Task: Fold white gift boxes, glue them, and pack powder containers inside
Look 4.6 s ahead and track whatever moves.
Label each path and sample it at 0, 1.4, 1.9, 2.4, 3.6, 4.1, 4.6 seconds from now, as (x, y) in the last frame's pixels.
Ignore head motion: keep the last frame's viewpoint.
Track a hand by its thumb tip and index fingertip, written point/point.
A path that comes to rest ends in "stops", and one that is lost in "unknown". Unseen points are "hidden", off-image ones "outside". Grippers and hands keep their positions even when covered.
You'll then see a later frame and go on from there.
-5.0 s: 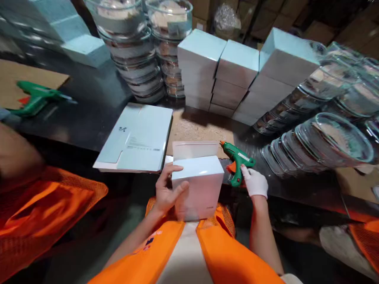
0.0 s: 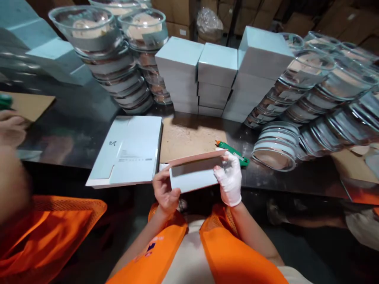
green glue gun: (233, 152) (217, 194) (234, 177) (234, 156) stops
white gift box: (197, 173) (196, 181) (196, 183) (195, 188) (198, 200) (195, 179) (219, 35)
left hand: (176, 190)/(168, 173) (196, 184)/(191, 177) (193, 184)/(189, 177) (186, 183)/(181, 177) (187, 182)/(187, 182) (151, 159)/(160, 150) (139, 178)/(141, 165)
right hand: (214, 167)/(218, 159) (205, 204)/(212, 204) (220, 193)/(224, 192) (234, 157)/(231, 166) (212, 183)/(212, 173) (215, 191)/(213, 189) (222, 46)/(229, 24)

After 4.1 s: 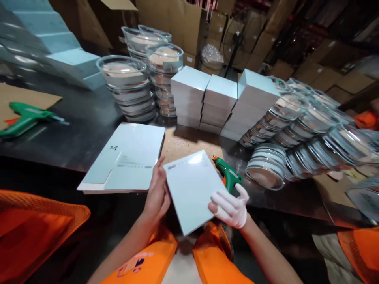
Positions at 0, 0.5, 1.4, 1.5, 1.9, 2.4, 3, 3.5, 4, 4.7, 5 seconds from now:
green glue gun: (229, 173) (229, 173) (229, 173) (229, 173) (229, 173) (229, 173) (229, 173) (229, 173) (227, 173) (215, 196) (210, 192)
white gift box: (194, 190) (225, 76) stops
white gift box: (126, 157) (126, 157) (121, 156) (131, 163) (181, 200) (177, 221) (195, 195) (202, 196) (190, 193) (190, 198) (189, 196)
left hand: (158, 167)/(163, 160) (143, 185)/(143, 172) (128, 144)/(97, 132) unknown
right hand: (211, 205)/(210, 203) (227, 82)/(233, 69) (215, 186)/(213, 177) (213, 186)/(211, 176) (210, 177)/(206, 173) (202, 208)/(190, 225) (210, 205)/(226, 178) (216, 191)/(226, 180) (224, 185)/(230, 187) (204, 206)/(208, 205) (203, 202)/(208, 205)

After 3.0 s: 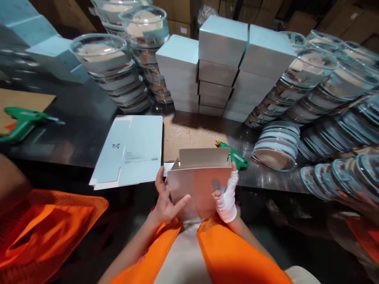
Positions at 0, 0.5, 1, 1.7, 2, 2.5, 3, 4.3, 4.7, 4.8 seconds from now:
green glue gun: (235, 155) (235, 155) (233, 157) (219, 184) (214, 180) (241, 163) (234, 156) stops
white gift box: (198, 183) (206, 184) (193, 181) (194, 186) (193, 185) (192, 187) (197, 190) (194, 174) (197, 189) (194, 196)
left hand: (185, 195)/(176, 176) (197, 205)/(190, 188) (185, 186)/(180, 179) (192, 179)/(189, 172) (192, 181)/(188, 174) (182, 182)/(178, 175) (186, 186)/(183, 177) (161, 164)/(156, 160) (197, 196)/(200, 172) (193, 202)/(197, 176)
right hand: (215, 192)/(231, 163) (220, 178)/(230, 166) (230, 170)/(237, 171) (208, 193)/(213, 192) (208, 189)/(213, 191) (227, 172)/(228, 171) (228, 160)/(229, 157) (215, 203)/(213, 198) (221, 207)/(219, 204) (237, 193)/(231, 184)

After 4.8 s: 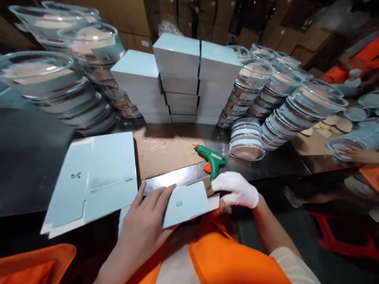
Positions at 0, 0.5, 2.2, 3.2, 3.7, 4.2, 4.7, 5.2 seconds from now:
green glue gun: (212, 159) (212, 159) (212, 159) (217, 154) (213, 164) (208, 177) (213, 154) (210, 156)
white gift box: (178, 205) (158, 184) (177, 181) (168, 196) (179, 193) (178, 194) (174, 195) (186, 198)
clear round powder container: (247, 152) (243, 154) (180, 183) hidden hidden hidden hidden hidden
left hand: (176, 211)/(175, 184) (161, 202)/(150, 201) (159, 206)/(161, 189) (159, 201)/(151, 193) (176, 191)/(170, 184) (174, 192)/(168, 186) (162, 194)/(154, 188) (175, 197)/(168, 189)
right hand: (217, 190)/(212, 183) (245, 154)/(249, 141) (198, 189)/(192, 174) (214, 165)/(217, 169) unknown

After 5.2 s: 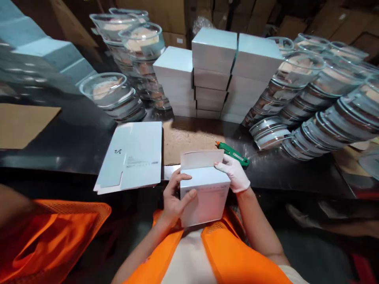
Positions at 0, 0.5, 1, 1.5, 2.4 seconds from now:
white gift box: (203, 192) (197, 196) (188, 187) (180, 142) (171, 43)
left hand: (194, 188)/(187, 180) (189, 185)/(187, 183) (168, 168)/(166, 168) (117, 171)/(112, 156) (124, 179)/(119, 171)
right hand: (213, 163)/(209, 158) (207, 188)/(200, 180) (207, 209)/(213, 194) (197, 162)/(193, 152) (175, 58)/(178, 41)

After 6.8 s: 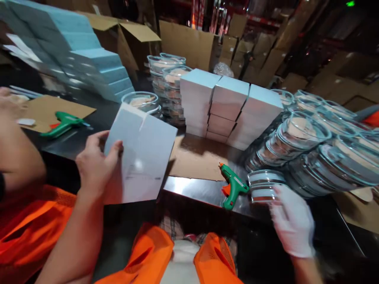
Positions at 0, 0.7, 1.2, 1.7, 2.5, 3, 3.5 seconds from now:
white gift box: hidden (173, 230) (193, 199) (200, 209) (185, 205) (188, 208) (191, 203)
right hand: (277, 197)/(281, 181) (191, 224)/(185, 235) (213, 218)/(227, 191) (217, 204)/(224, 195) (221, 191)/(225, 190) unknown

